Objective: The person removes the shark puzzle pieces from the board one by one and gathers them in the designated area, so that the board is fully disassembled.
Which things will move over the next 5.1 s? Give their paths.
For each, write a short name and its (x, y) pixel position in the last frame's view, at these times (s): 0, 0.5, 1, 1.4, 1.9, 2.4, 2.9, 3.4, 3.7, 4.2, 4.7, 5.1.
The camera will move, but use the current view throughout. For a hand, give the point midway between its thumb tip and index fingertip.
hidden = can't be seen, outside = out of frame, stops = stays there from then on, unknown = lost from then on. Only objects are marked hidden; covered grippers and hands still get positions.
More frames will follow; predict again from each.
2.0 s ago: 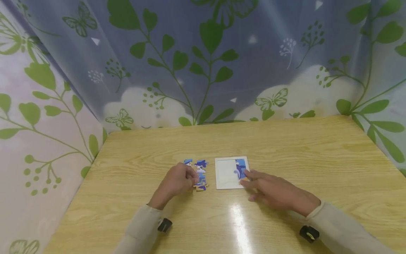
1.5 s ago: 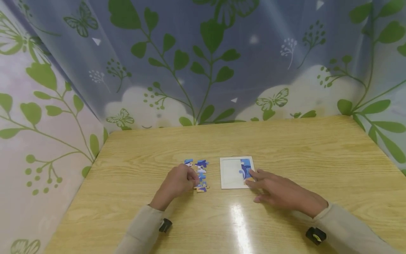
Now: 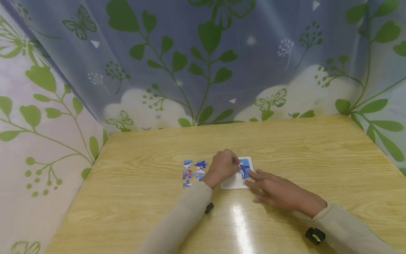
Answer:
light blue corner puzzle piece: (244, 163) (245, 163) (245, 162) (240, 162) (223, 160) (209, 163) (210, 164) stops
left hand: (238, 164) (239, 165) (239, 163) (235, 163) (218, 161) (205, 163) (207, 165) (208, 165) (208, 165) (220, 165) (237, 170) (239, 170)

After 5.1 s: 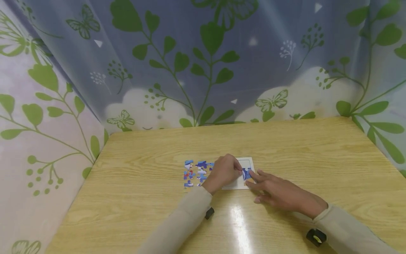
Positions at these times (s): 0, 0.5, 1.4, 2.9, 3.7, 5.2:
dark blue shark puzzle piece: (246, 173) (246, 173) (246, 172) (213, 175) stops
left hand: (240, 170) (239, 169) (240, 169) (208, 175) (214, 173) (243, 176)

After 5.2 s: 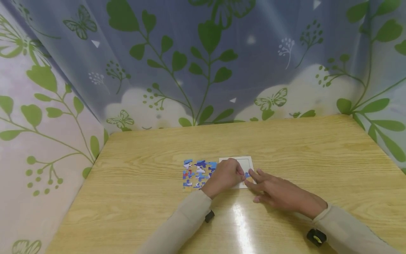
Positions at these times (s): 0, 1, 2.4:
orange and blue corner puzzle piece: (247, 179) (244, 177) (214, 190)
left hand: (242, 176) (237, 173) (209, 183)

